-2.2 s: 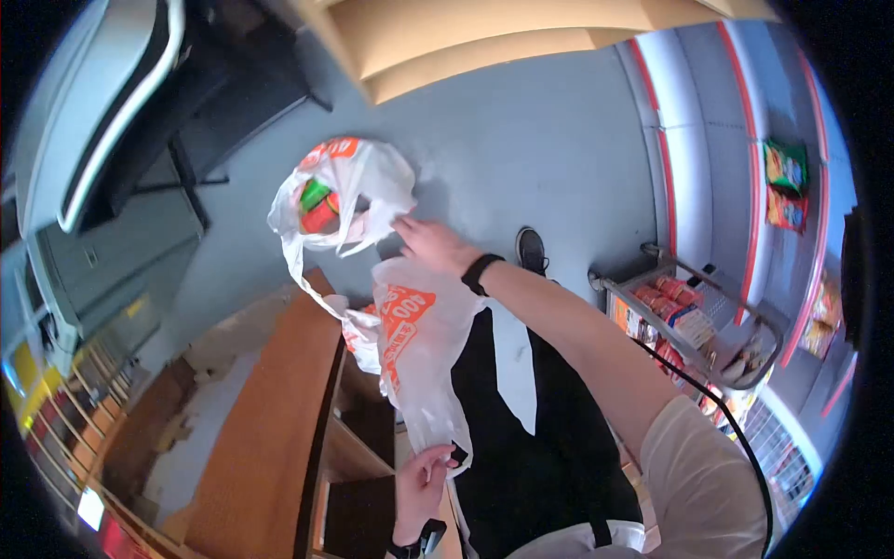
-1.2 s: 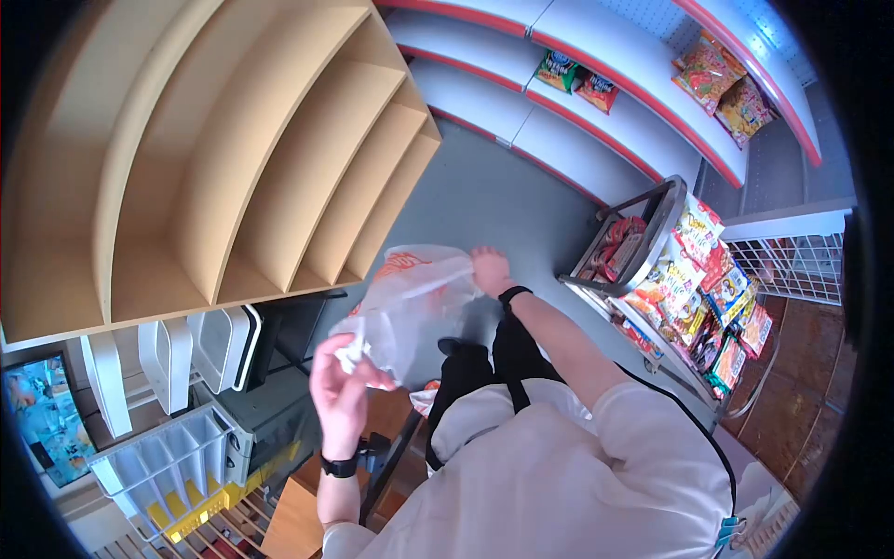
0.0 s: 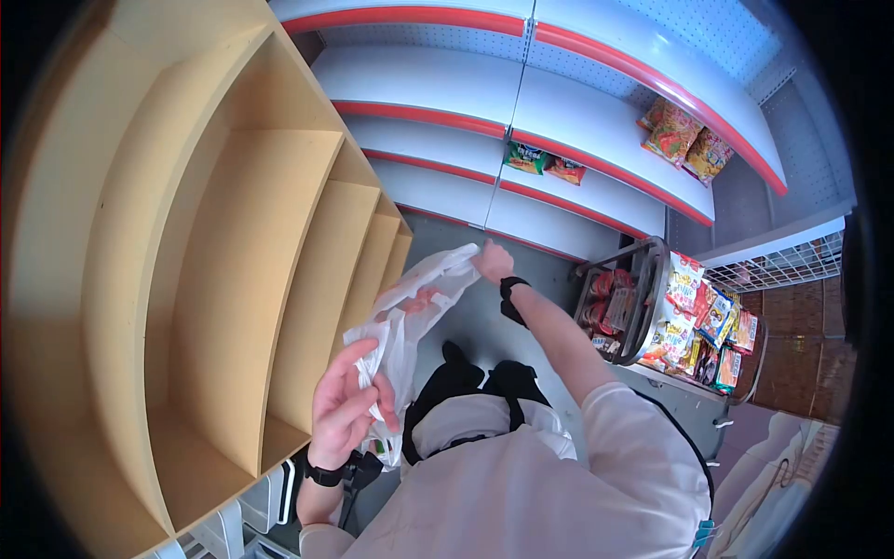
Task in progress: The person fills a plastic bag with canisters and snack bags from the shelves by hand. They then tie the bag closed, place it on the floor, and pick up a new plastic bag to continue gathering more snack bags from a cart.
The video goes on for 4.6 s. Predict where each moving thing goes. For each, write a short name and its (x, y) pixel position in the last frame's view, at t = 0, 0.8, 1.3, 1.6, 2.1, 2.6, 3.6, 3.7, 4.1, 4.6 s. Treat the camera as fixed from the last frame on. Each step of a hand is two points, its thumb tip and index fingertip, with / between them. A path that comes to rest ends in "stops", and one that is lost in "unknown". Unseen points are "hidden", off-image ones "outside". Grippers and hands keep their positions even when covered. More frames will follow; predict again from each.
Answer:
white plastic bag with orange print: (412, 307) (548, 256) (555, 235) (551, 230) (570, 199) (519, 218) (571, 174) (584, 159) (579, 144) (548, 196)
orange snack bag: (673, 136) (673, 136) (673, 136) (673, 136) (673, 136) (657, 145) (533, 197) (525, 200) stops
left hand: (370, 391)/(369, 339) (472, 249)/(486, 252) (572, 204)/(574, 181) (516, 220)/(517, 204) (523, 204)/(514, 184) (484, 240)/(478, 228) (558, 166)/(542, 149) (565, 163)/(549, 146) (570, 164)/(552, 144) (505, 199)/(499, 187)
right hand: (471, 254)/(485, 253) (621, 235)/(626, 231) (580, 256)/(571, 244) (584, 242)/(572, 237) (665, 122)/(673, 121) (670, 137)/(674, 136) (540, 212)/(544, 180) (531, 217)/(537, 186) (508, 228)/(503, 197) (613, 113)/(617, 117)

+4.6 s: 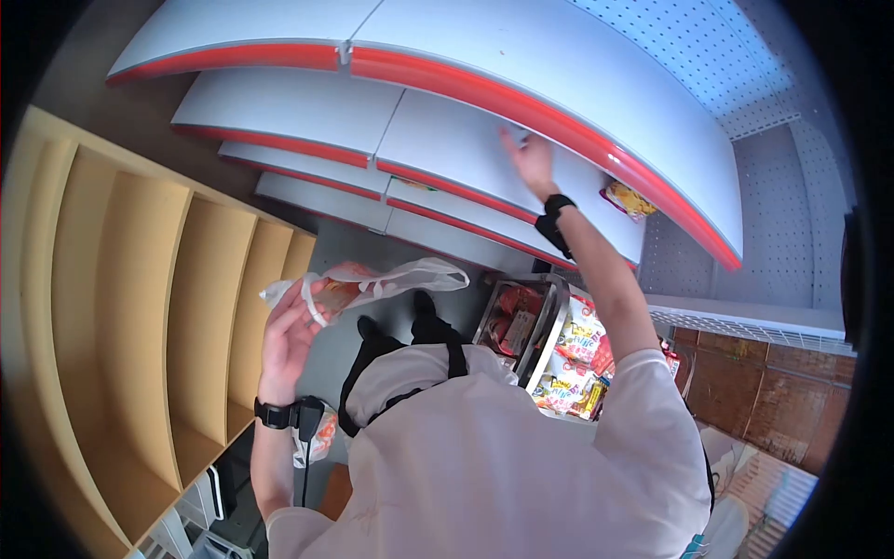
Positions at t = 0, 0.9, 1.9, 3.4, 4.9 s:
white plastic bag with orange print: (366, 286) (378, 285) (422, 283) (394, 268) (420, 298)
orange snack bag: hidden hidden (372, 244) (392, 266) hidden
purple and yellow snack bag: (629, 198) (629, 198) (629, 198) (629, 199) (413, 251)
left hand: (302, 306)/(309, 278) (287, 300)/(296, 280) (314, 265)/(324, 222) (287, 279)/(311, 251) (343, 263)/(372, 249)
right hand: (508, 142)/(516, 144) (587, 153)/(599, 144) (386, 276)/(400, 234) (626, 192)/(648, 188) (413, 276)/(440, 242)

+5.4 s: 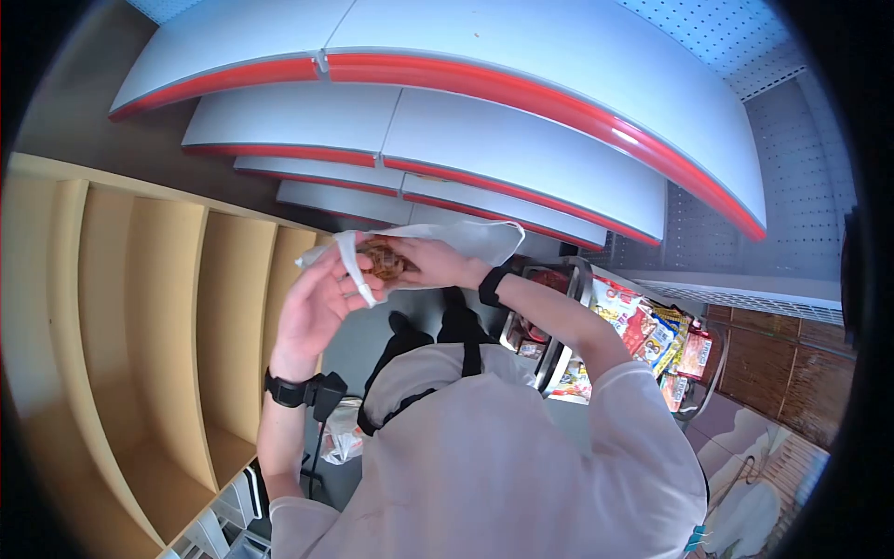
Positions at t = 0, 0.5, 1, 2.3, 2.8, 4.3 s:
white plastic bag with orange print: (412, 252) (407, 271) (392, 275) (399, 278) (399, 276) (309, 288)
purple and yellow snack bag: (386, 260) (378, 275) (376, 282) (379, 283) (365, 291) hidden
left hand: (325, 254)/(360, 235) (310, 277)/(337, 264) (295, 290)/(321, 276) (307, 293)/(334, 281) (333, 273)/(360, 264) (301, 324)/(310, 314)
right hand: (402, 275)/(391, 237) (638, 155)/(643, 147) (644, 150)/(653, 147) (648, 156)/(657, 150) (503, 242)/(525, 199) (419, 184)/(437, 173)

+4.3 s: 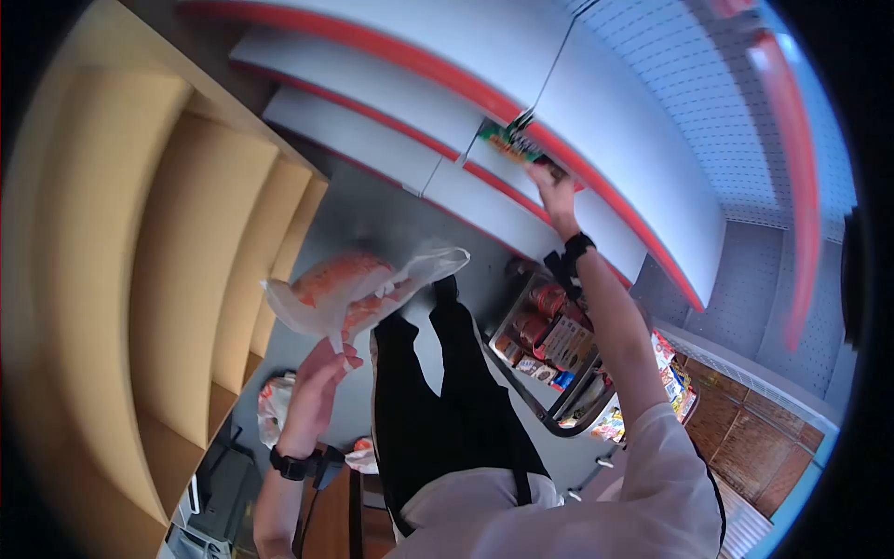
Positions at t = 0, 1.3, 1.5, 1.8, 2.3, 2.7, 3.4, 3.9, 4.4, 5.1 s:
white plastic bag with orange print: (352, 291) (381, 246) (388, 245) (395, 242) (388, 240) (376, 245) (381, 245) (388, 242) (394, 245) (374, 253)
green chip bag: (508, 141) (411, 273) (405, 271) (408, 262) (400, 245) (386, 248) (395, 248) (418, 232) (423, 243) (399, 246)
green chip bag: hidden (490, 143) (490, 143) (490, 143) (516, 120) (520, 111) (472, 159) (403, 258) (401, 245) (379, 252)
green chip bag: hidden hidden hidden hidden hidden hidden (510, 126) (510, 126) (510, 126) (535, 97)
left hand: (337, 357)/(346, 333) (374, 290)/(381, 278) (388, 290)/(395, 275) (385, 290)/(395, 275) (375, 287)/(383, 274) (354, 290)/(366, 280) (357, 289)/(370, 280) (380, 288)/(398, 278) (358, 298)/(381, 287) (342, 300)/(358, 291)
right hand: (526, 167)/(542, 161) (424, 278)/(419, 242) (413, 280)/(406, 247) (425, 268)/(421, 242) (524, 131)/(546, 122) (517, 118)/(535, 105) (487, 169)/(495, 150) (410, 281)/(397, 256) (489, 158)/(502, 143) (539, 111)/(540, 82)

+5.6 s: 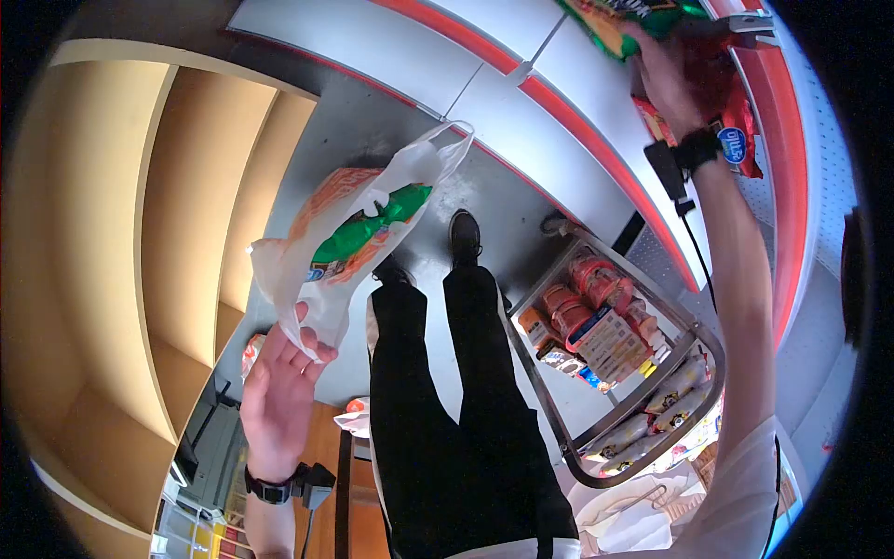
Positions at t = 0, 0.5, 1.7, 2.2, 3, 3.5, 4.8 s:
white plastic bag with orange print: (346, 235) (360, 224) (339, 234) (407, 244) (409, 234) (412, 225) (397, 218)
green chip bag: (404, 204) hidden (379, 233) (453, 237) (456, 218) (459, 205) hidden
green chip bag: (629, 20) (414, 255) (303, 262) (372, 268) (392, 256) (407, 246) (413, 231)
red chip bag: (719, 137) (719, 137) (719, 137) (719, 137) (701, 141) (667, 219) (445, 193)
left hand: (252, 366)/(303, 310) (290, 376)/(347, 303) (252, 332)/(278, 317) (306, 355)/(340, 316) unknown
right hand: (621, 33)/(625, 16) (453, 262)/(427, 218) (488, 245)/(480, 248) (534, 245)/(522, 223) (687, 147)/(696, 135) (644, 229)/(641, 203) (658, 123)/(673, 124)

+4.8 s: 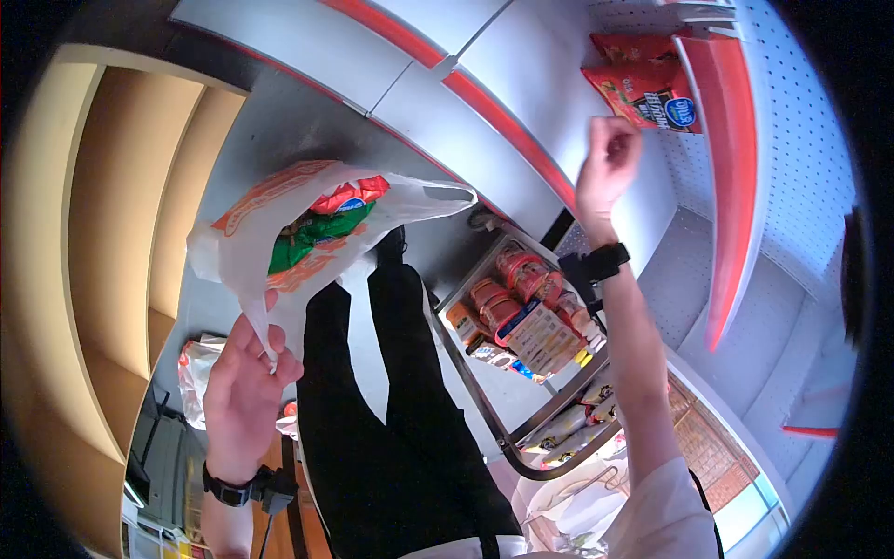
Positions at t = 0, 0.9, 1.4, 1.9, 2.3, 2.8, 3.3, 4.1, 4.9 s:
white plastic bag with orange print: (300, 224) (306, 230) (308, 234) (335, 215) (323, 215) (306, 227) (290, 233) (281, 281) (229, 332)
green chip bag: (304, 240) (307, 242) (325, 248) hidden hidden hidden hidden hidden hidden
red chip bag: (349, 196) (351, 202) (381, 208) (420, 181) (393, 177) (367, 190) (351, 199) (376, 254) (271, 287)
red chip bag: (645, 98) (636, 101) (374, 249) (358, 231) (336, 233) (317, 244) (310, 252) (291, 320) (229, 346)
red chip bag: (633, 49) (633, 49) (633, 49) (633, 49) (633, 49) (638, 54) (553, 157) (337, 265) (307, 263)
left hand: (225, 347)/(272, 296) (230, 338)/(273, 287) (268, 341)/(307, 289) (273, 333)/(318, 281) (256, 332)/(295, 286) (236, 342)/(274, 296) (235, 352)/(275, 302) (243, 438)/(283, 354) (176, 486)/(221, 400)
right hand: (589, 119)/(606, 121) (628, 114)/(645, 103) (407, 262)/(402, 204) (416, 235)/(403, 196) (655, 102)/(672, 100) (627, 70)/(651, 65) (525, 197)/(549, 151) (360, 285)/(354, 218) (345, 266)/(358, 210)

